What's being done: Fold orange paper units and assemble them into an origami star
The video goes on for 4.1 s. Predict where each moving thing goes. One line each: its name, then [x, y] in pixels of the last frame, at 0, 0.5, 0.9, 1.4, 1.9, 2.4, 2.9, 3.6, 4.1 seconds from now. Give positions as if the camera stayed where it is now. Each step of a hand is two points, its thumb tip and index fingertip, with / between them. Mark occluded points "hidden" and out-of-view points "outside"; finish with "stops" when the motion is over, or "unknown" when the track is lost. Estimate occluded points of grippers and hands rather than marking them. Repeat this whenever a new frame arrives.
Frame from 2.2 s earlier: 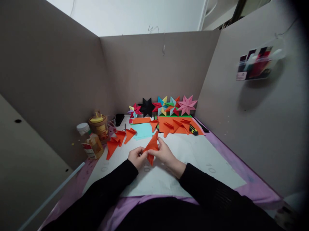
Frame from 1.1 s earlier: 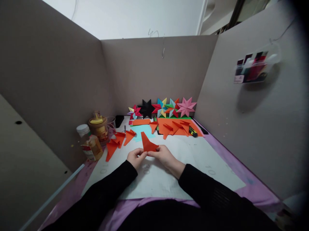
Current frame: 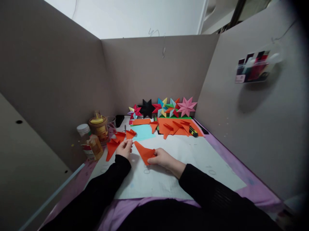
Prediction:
folded orange paper unit: [145, 153] [145, 143] [140, 140] [140, 142] [141, 144] [144, 145] [151, 146] [148, 160] [148, 156]
left hand: [132, 140]/[132, 142] [146, 149]/[142, 156] [141, 145]/[139, 151] [144, 148]/[143, 152] [144, 146]/[144, 154] [145, 148]/[144, 153] [134, 141]/[136, 144] [148, 154]/[145, 154] [145, 149]/[142, 154]
right hand: [149, 162]/[147, 161] [149, 154]/[152, 157] [152, 148]/[153, 149] [149, 150]/[153, 154] [149, 150]/[152, 152] [149, 150]/[151, 152] [156, 142]/[158, 148] [149, 154]/[150, 157] [151, 148]/[154, 152]

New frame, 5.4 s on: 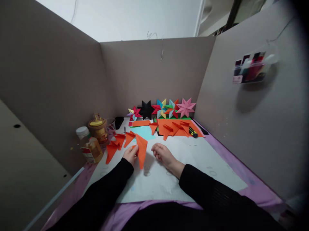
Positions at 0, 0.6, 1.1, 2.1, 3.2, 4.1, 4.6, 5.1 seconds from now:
folded orange paper unit: [141, 150] [147, 158] [145, 172] [156, 140] [155, 151] [151, 162] stops
folded orange paper unit: [129, 137] [129, 137] [129, 137] [129, 137] [136, 132] [156, 169] [154, 166] [146, 148]
left hand: [139, 146]/[139, 150] [138, 145]/[139, 149] [140, 146]/[140, 150] [141, 150]/[142, 158] [133, 135]/[138, 134] [147, 143]/[146, 143] [149, 145]/[146, 149] [149, 146]/[147, 145]
right hand: [153, 147]/[152, 152] [152, 153]/[157, 156] [149, 163]/[153, 164] [162, 138]/[166, 143] [159, 143]/[162, 147] [156, 153]/[158, 154] stops

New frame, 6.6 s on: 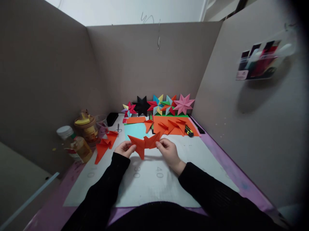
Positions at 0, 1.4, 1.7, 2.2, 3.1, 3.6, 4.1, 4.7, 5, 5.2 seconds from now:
folded orange paper unit: [152, 142] [149, 145] [149, 145] [148, 148] [141, 148] [141, 149] [141, 150] stops
folded orange paper unit: [139, 146] [140, 151] [141, 151] [140, 154] [136, 158] stops
left hand: [137, 145]/[134, 143] [139, 145]/[136, 148] [140, 146]/[137, 148] [143, 148]/[140, 149] [138, 148]/[134, 145] [136, 147]/[134, 148] [135, 146]/[133, 147] stops
right hand: [158, 143]/[160, 148] [152, 147]/[158, 153] [152, 147]/[157, 153] [148, 150]/[149, 153] [140, 151]/[141, 152] [142, 150]/[143, 152] [143, 152]/[143, 154] stops

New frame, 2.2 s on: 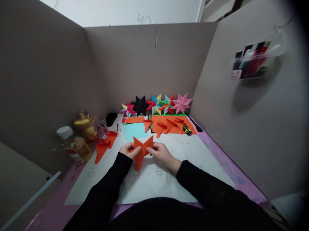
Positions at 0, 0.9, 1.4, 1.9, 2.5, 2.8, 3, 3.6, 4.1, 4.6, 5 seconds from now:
folded orange paper unit: [147, 146] [140, 147] [140, 148] [141, 149] [141, 150] [141, 150] [141, 150] [142, 146] [139, 146] [141, 144] [143, 146]
folded orange paper unit: [139, 153] [135, 157] [135, 158] [135, 158] [135, 158] [135, 159] [136, 159] [135, 154] [134, 156] [135, 152] [136, 155]
left hand: [142, 147]/[139, 148] [138, 147]/[133, 144] [135, 146]/[133, 147] [134, 145]/[132, 146] [132, 144]/[130, 146] [132, 145]/[130, 146] [133, 144]/[130, 146] [140, 150]/[137, 145] [132, 144]/[129, 143] [138, 149]/[137, 145] [141, 152]/[140, 148]
right hand: [147, 149]/[148, 152] [139, 149]/[140, 151] [141, 149]/[142, 151] [142, 151]/[142, 153] [142, 153]/[143, 155] [141, 153]/[142, 155] [141, 153]/[141, 154] [140, 150]/[141, 151] [140, 153]/[141, 154] [141, 150]/[142, 151] [141, 146]/[141, 148]

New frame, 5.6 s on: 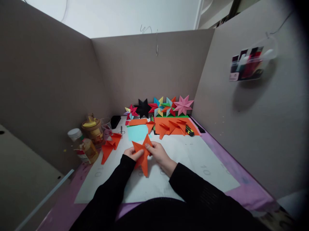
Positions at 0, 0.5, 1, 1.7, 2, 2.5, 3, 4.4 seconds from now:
folded orange paper unit: [140, 155] [137, 153] [139, 154] [137, 148] stops
left hand: [145, 150]/[143, 150] [141, 147]/[140, 147] [143, 149]/[143, 149] [136, 147]/[136, 145] [134, 148]/[138, 145] [137, 148]/[137, 147] [137, 147]/[135, 145] [138, 150]/[140, 145]
right hand: [145, 145]/[146, 149] [142, 151]/[143, 152] [145, 147]/[146, 150] [149, 147]/[145, 146] stops

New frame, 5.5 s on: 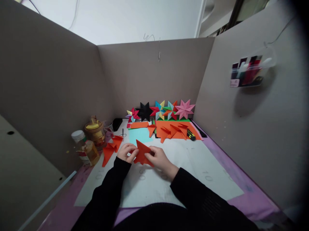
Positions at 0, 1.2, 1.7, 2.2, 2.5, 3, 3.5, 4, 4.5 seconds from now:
folded orange paper unit: [144, 152] [151, 149] [148, 149] [148, 150] [145, 148] [149, 147] [150, 144] [159, 135] [160, 135]
folded orange paper unit: [139, 157] [145, 155] [141, 155] [141, 156] [139, 155] [142, 149] [142, 145] [152, 137] [152, 136]
folded orange paper unit: [118, 141] [118, 141] [118, 141] [118, 141] [118, 141] [118, 141] [118, 141] [118, 141] [124, 137]
left hand: [137, 150]/[137, 150] [134, 146]/[134, 147] [143, 153]/[144, 150] [143, 153]/[144, 150] [141, 151]/[141, 150] [141, 152]/[138, 147] [142, 153]/[138, 148] [134, 148]/[131, 146] [127, 135]/[129, 133]
right hand: [147, 154]/[146, 155] [150, 145]/[151, 148] [147, 150]/[146, 149] [148, 149]/[147, 149] [148, 149]/[149, 152] [148, 149]/[147, 149] [148, 147]/[150, 149] [158, 139]/[161, 144] [158, 139]/[160, 142]

